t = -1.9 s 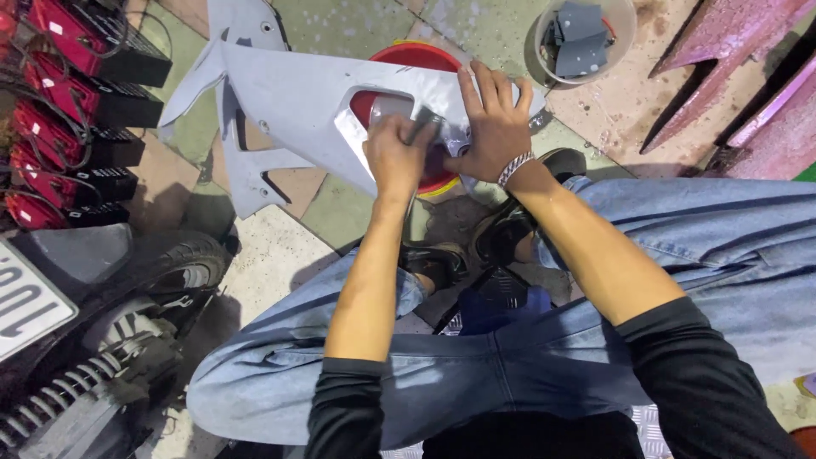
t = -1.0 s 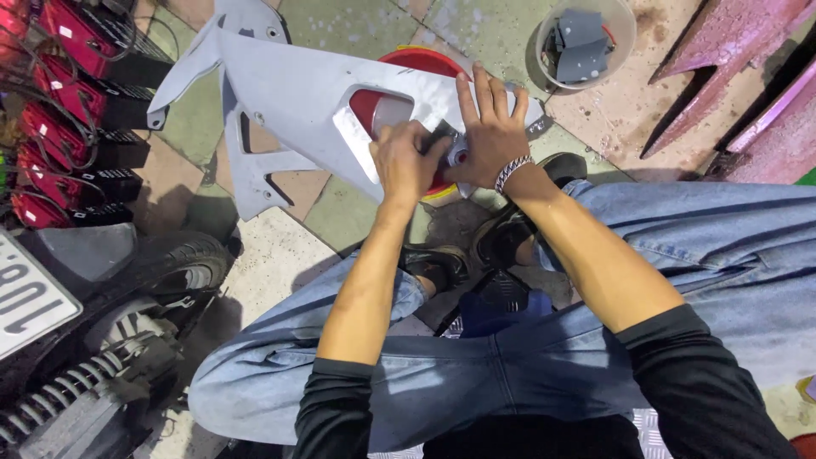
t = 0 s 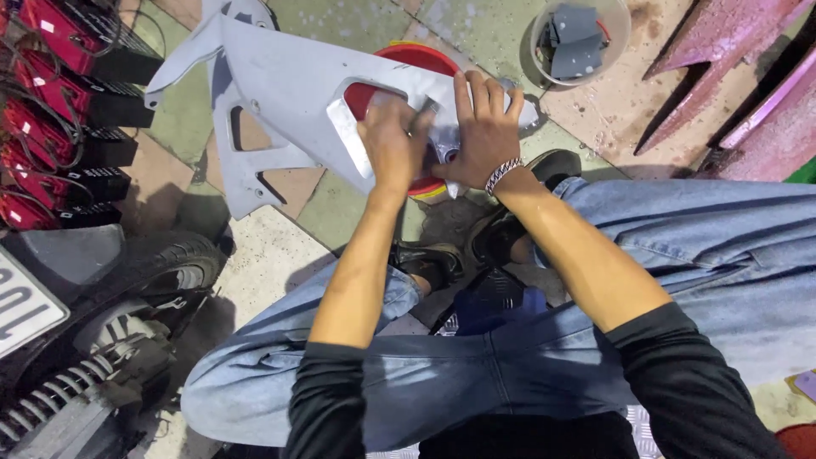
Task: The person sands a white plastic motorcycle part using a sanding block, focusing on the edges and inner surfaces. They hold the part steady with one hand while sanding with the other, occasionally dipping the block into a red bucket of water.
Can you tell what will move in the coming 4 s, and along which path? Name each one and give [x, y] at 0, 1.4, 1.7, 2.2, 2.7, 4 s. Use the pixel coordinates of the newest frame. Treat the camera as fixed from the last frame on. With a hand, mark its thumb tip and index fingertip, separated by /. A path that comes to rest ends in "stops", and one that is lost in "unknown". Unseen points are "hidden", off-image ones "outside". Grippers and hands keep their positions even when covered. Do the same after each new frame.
dark grey sanding block: [425, 115] [397, 156] [408, 141] [397, 159] [401, 156] [406, 149]
left hand: [430, 120]/[413, 121] [409, 165]/[389, 132] [422, 146]/[397, 125] [408, 168]/[397, 131] [415, 158]/[398, 130] [416, 160]/[398, 137]

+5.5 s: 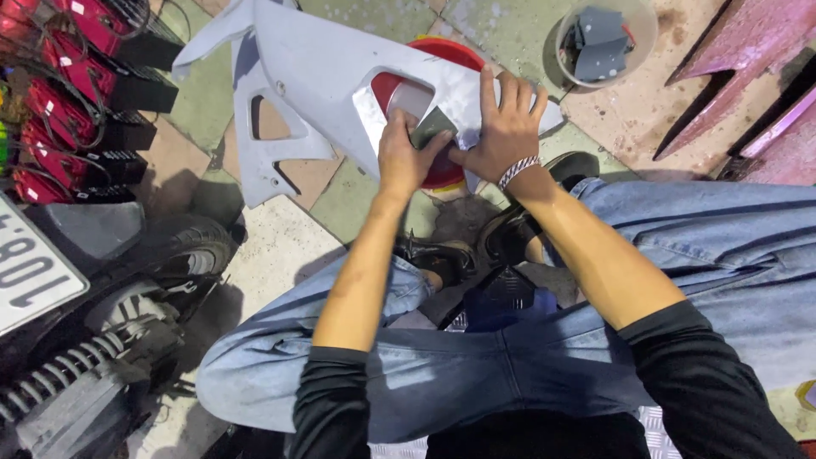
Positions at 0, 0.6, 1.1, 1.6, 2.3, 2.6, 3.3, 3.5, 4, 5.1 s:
dark grey sanding block: [432, 129] [422, 141] [419, 152] [420, 146] [432, 125] [388, 111] [410, 171] [413, 164] [415, 160] [444, 133]
left hand: [449, 134]/[415, 133] [438, 151]/[420, 126] [433, 163]/[417, 127] [439, 154]/[417, 129] [463, 127]/[421, 132] [400, 112]/[388, 108] [414, 182]/[408, 163] [425, 170]/[410, 162] [430, 164]/[410, 159] [460, 130]/[427, 110]
right hand: [453, 144]/[487, 65] [457, 143]/[494, 63] [455, 146]/[492, 64] [456, 148]/[493, 63] [457, 142]/[492, 66] [457, 145]/[493, 64] [455, 143]/[492, 64] [456, 145]/[495, 62] [458, 148]/[500, 63] [454, 169]/[501, 65]

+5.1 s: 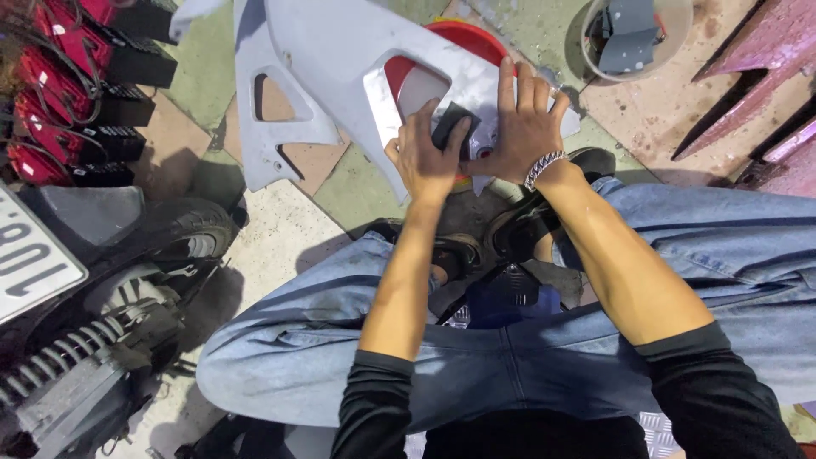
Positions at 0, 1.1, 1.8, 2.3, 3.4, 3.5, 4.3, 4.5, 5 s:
white plastic motorcycle fairing panel: [365, 54] [367, 54] [370, 47] [372, 44] [372, 46] [374, 46] [478, 8] [481, 0] [550, 8]
dark grey sanding block: [453, 126] [434, 139] [446, 117] hidden [456, 123] [454, 126] [437, 132] [428, 126] [451, 121]
left hand: [469, 124]/[437, 101] [450, 155]/[422, 127] [461, 115]/[436, 120] [441, 81]/[432, 89] [454, 136]/[444, 123] [453, 137]/[448, 133] [441, 139]/[437, 139] [441, 136]/[436, 135] [460, 127]/[426, 97]
right hand: [460, 164]/[514, 58] [474, 187]/[508, 63] [472, 185]/[511, 62] [470, 186]/[509, 65] [470, 182]/[506, 68] [469, 182]/[504, 72] [471, 184]/[512, 142] [482, 182]/[520, 138] [472, 209]/[526, 152]

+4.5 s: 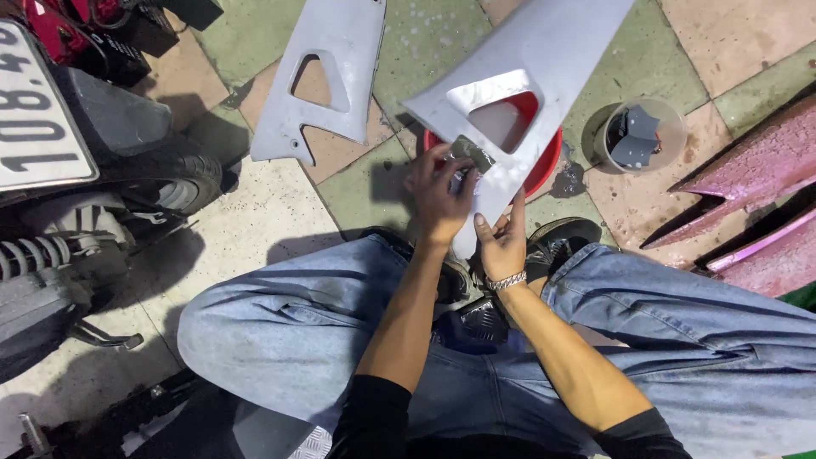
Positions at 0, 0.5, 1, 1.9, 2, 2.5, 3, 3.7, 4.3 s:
white plastic motorcycle fairing panel: [533, 70] [587, 99] [569, 84] [567, 83] [567, 82] [561, 83] [561, 82] stops
dark grey sanding block: [468, 154] [485, 157] [465, 151] [477, 158] [479, 156] [498, 151] [516, 149] [510, 158] [486, 157]
left hand: [478, 167]/[473, 165] [490, 165]/[470, 129] [445, 157]/[413, 150] [447, 153]/[429, 155] stops
right hand: [483, 219]/[524, 192] [469, 240]/[529, 205] [458, 202]/[467, 151] [469, 191]/[481, 152] [473, 183]/[489, 158] [498, 166]/[500, 152] [529, 130]/[521, 144] [517, 139]/[496, 146] [478, 169]/[472, 155]

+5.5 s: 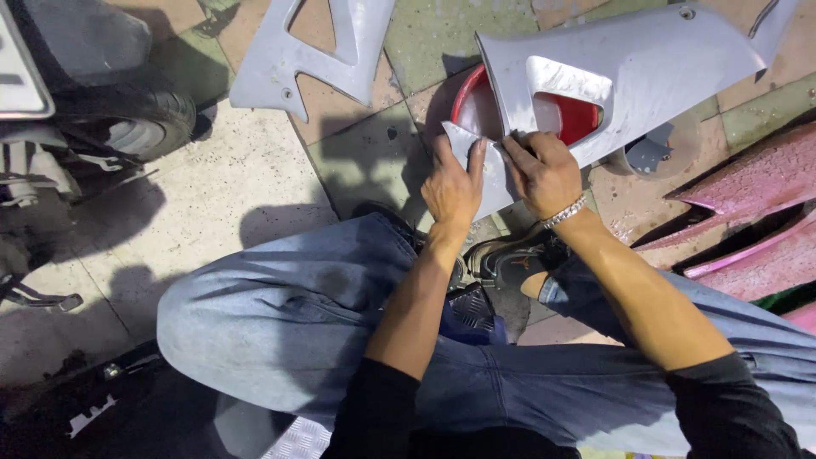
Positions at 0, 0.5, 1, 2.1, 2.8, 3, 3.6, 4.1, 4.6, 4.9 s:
dark grey sanding block: [518, 142] [506, 143] [508, 144] [508, 141] [522, 146] [520, 145] [518, 157] [539, 152] [525, 141] [518, 134]
left hand: [484, 147]/[446, 139] [492, 181]/[442, 143] stops
right hand: [506, 155]/[502, 138] [496, 158]/[490, 138] [499, 157]/[492, 133] [499, 157]/[492, 138] [516, 160]/[507, 143] [515, 158]/[509, 144] [505, 170]/[502, 159] [521, 151]/[545, 120] [505, 147]/[529, 137] [502, 140]/[524, 132]

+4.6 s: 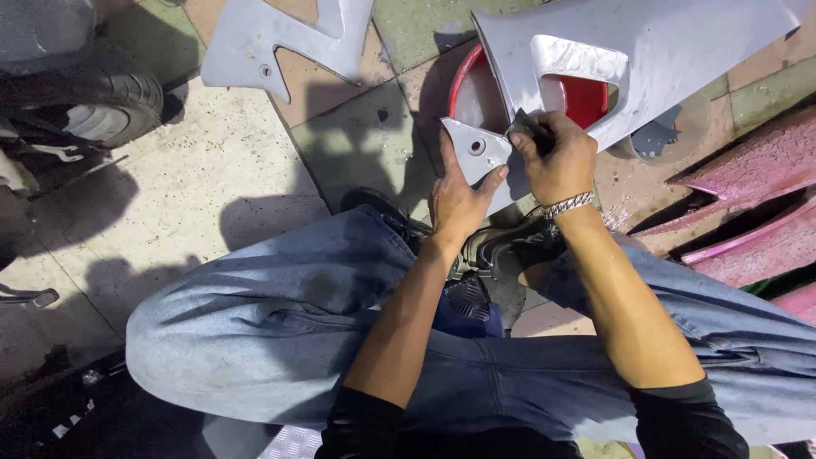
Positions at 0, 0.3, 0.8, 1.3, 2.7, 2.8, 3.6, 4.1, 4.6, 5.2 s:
dark grey sanding block: [532, 131] [524, 122] [532, 117] [534, 123] [537, 126] [539, 118] [534, 118] [535, 117] [527, 78] [529, 94]
left hand: [503, 170]/[441, 133] [499, 171]/[442, 133] [503, 169]/[446, 131] [498, 172]/[438, 129] [504, 164]/[444, 128] [504, 165]/[444, 130] [502, 169]/[439, 130] [500, 169]/[438, 129] [504, 168]/[438, 131] [494, 150]/[441, 112]
right hand: [509, 137]/[535, 126] [506, 129]/[530, 120] [510, 124]/[537, 117] [517, 134]/[538, 128] [514, 130]/[533, 124] [513, 127]/[536, 116] [514, 123]/[539, 119] [518, 125]/[535, 121] [506, 83]/[532, 72] [514, 104]/[528, 95]

